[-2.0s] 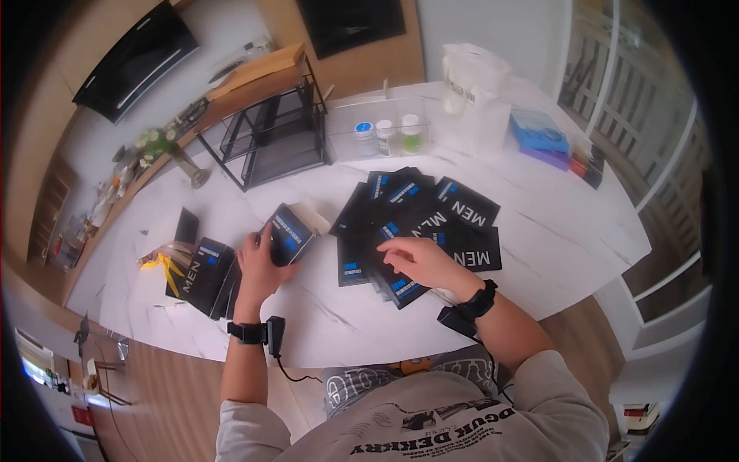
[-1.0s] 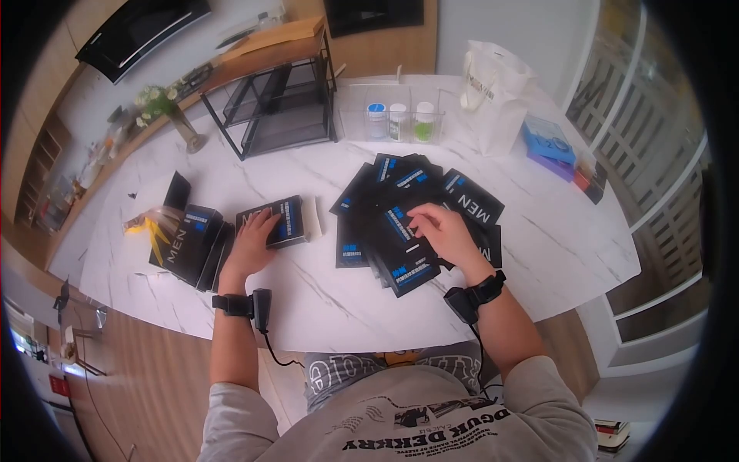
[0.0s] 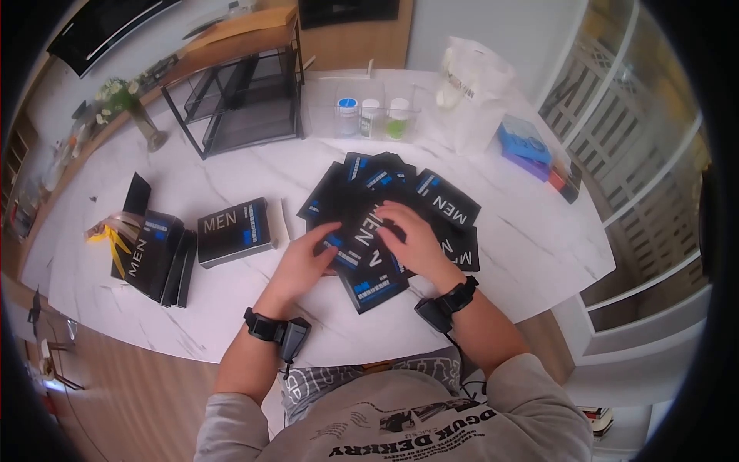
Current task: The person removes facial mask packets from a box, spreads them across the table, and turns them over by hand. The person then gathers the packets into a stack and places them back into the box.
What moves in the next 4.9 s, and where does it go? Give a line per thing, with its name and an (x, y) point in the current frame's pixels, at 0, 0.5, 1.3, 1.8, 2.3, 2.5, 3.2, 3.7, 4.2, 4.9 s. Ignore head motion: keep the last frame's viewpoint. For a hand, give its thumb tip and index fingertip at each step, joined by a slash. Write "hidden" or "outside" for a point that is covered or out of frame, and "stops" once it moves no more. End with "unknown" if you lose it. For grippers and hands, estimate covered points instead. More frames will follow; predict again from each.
bunch of black mask packets: (361, 230) (348, 209) (369, 209) (352, 201) (371, 208) (360, 204) (358, 211) (352, 201) stops
left hand: (334, 253)/(336, 226) (316, 231)/(300, 194) (318, 229)/(314, 215) (308, 226)/(313, 219) (343, 253)/(348, 224) (331, 238)/(338, 223) (340, 248)/(354, 237) (333, 249)/(342, 228) (333, 246)/(344, 230) (329, 240)/(337, 224)
right hand: (381, 233)/(379, 215) (375, 233)/(380, 213) (390, 223)/(380, 205) (384, 225)/(371, 206) (391, 213)/(382, 192) (397, 209)/(389, 193) (377, 227)/(371, 216) (385, 218)/(382, 211) stops

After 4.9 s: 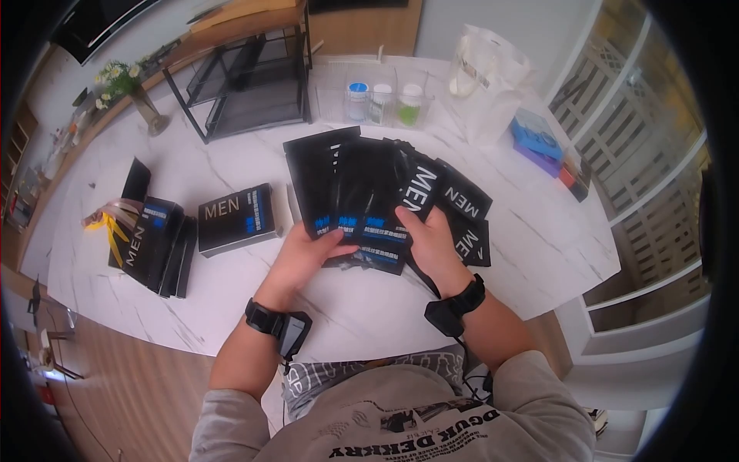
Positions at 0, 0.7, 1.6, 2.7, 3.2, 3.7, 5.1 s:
bunch of black mask packets: (360, 187) (357, 186) (361, 186) (359, 205) (360, 220) (357, 224) (372, 200)
left hand: (338, 230)/(347, 214) (338, 229)/(346, 211) (345, 237)/(351, 221) (324, 216)/(341, 213) (318, 210)/(338, 210) (297, 198)/(332, 203) (379, 268)/(368, 212)
right hand: (400, 208)/(392, 200) (398, 210)/(392, 202) (401, 205)/(394, 198) (392, 214)/(408, 173) (397, 218)/(384, 203) (408, 203)/(384, 202) (362, 252)/(366, 213)

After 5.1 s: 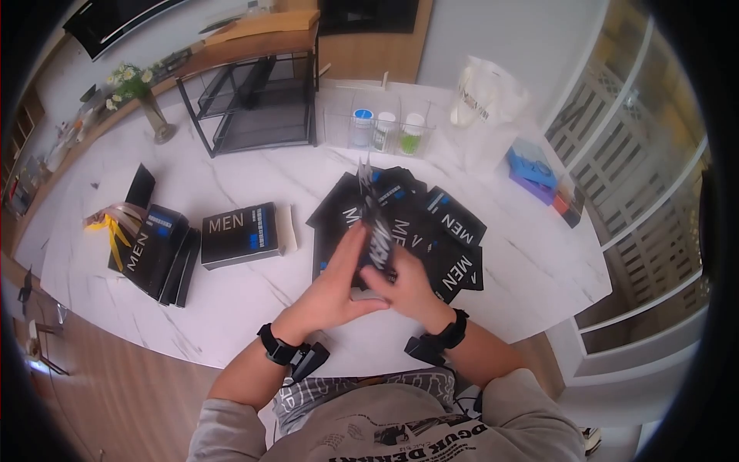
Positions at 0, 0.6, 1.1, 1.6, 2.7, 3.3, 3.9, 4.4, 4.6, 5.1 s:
bunch of black mask packets: (375, 225) (352, 223) (369, 224) (370, 226) (370, 229) (370, 228) (369, 229) (370, 229) (374, 261) (373, 272)
left hand: (379, 289)/(371, 236) (339, 250)/(345, 238) (348, 257)/(355, 245) (349, 257)/(358, 254) (355, 265)/(361, 257) (352, 261)/(360, 254) (354, 263)/(363, 254) (353, 264)/(361, 258) (347, 264)/(356, 246) (346, 270)/(356, 244)
right hand: (364, 274)/(368, 237) (388, 245)/(398, 212) (392, 240)/(387, 229) (386, 244)/(382, 234) (385, 248)/(381, 233) (387, 244)/(381, 234) (387, 243)/(382, 233) (388, 246)/(382, 237) (386, 262)/(378, 247) (388, 277)/(377, 255)

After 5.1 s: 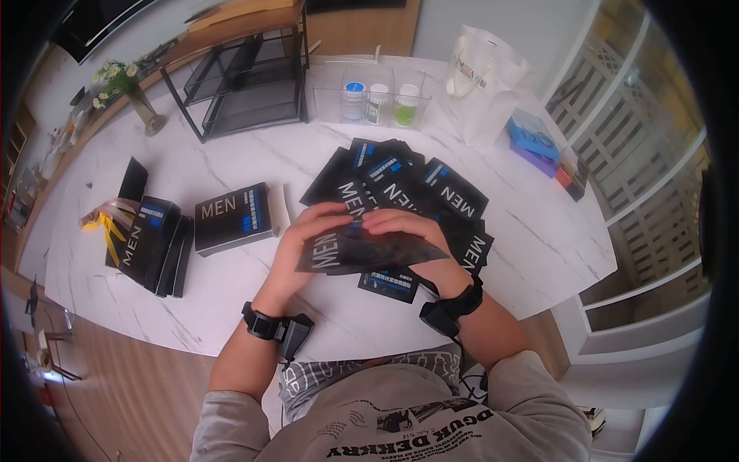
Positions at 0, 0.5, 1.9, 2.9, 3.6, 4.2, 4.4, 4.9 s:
bunch of black mask packets: (368, 249) (372, 208) (353, 230) (360, 217) (360, 245) (360, 242) stops
left hand: (340, 248)/(350, 220) (331, 225)/(314, 177) (288, 194)/(337, 216) (333, 242)/(336, 229) (332, 252)/(347, 232) (341, 249)/(348, 232) (344, 251)/(342, 227) (342, 250)/(341, 234)
right hand: (384, 254)/(372, 231) (386, 222)/(379, 206) (418, 191)/(375, 211) (378, 231)/(372, 219) (380, 247)/(367, 230) stops

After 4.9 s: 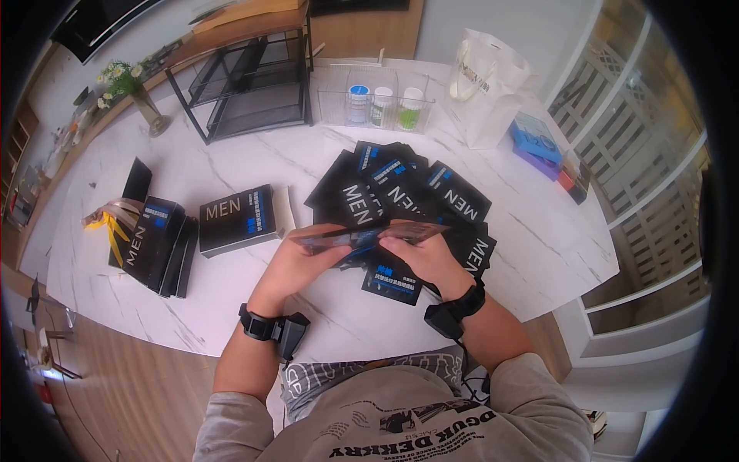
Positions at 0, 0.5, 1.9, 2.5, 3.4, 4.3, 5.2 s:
bunch of black mask packets: (365, 239) (374, 224) (368, 206) (369, 210) (370, 207) (369, 208) (351, 194)
left hand: (346, 252)/(345, 236) (348, 258)/(352, 242) (346, 237)/(355, 232) (351, 241)/(358, 234) (353, 238)/(358, 233) (353, 240)/(362, 234) (339, 228)/(345, 223)
right hand: (383, 243)/(376, 232) (391, 232)/(385, 218) (389, 224)/(380, 208) (392, 223)/(381, 211) (393, 221)/(384, 216) (394, 221)/(383, 211) (406, 210)/(418, 187)

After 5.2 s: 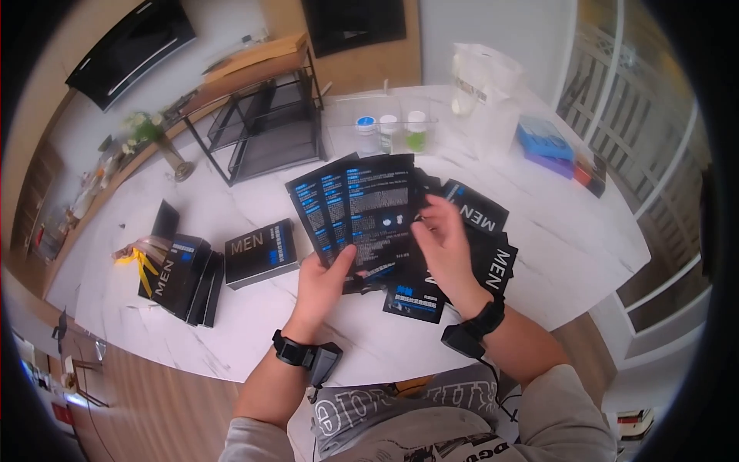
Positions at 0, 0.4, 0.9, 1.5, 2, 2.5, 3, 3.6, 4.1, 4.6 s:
open black MEN mask box: (261, 253) (261, 253) (261, 253) (261, 253) (261, 253) (261, 253) (261, 253) (279, 249) (306, 259) (345, 258)
bunch of black mask packets: (360, 216) (391, 216) (381, 226) (384, 236) (390, 245) (393, 241) (381, 235) (395, 222) stops
left hand: (352, 249)/(358, 246) (401, 305)/(397, 244) (350, 252)/(362, 249) (359, 259)/(366, 243) (373, 265)/(366, 232) (366, 267)/(360, 254) (316, 271)/(311, 240) (275, 292)/(269, 227) (297, 307)/(295, 233) (338, 301)/(320, 236)
right hand: (415, 225)/(425, 202) (381, 276)/(377, 242) (403, 249)/(391, 236) (400, 252)/(399, 240) (388, 262)/(392, 242) (397, 255)/(393, 246) (399, 245)/(396, 253) (407, 234)/(402, 241) (410, 232)/(402, 237) (394, 250)/(391, 242)

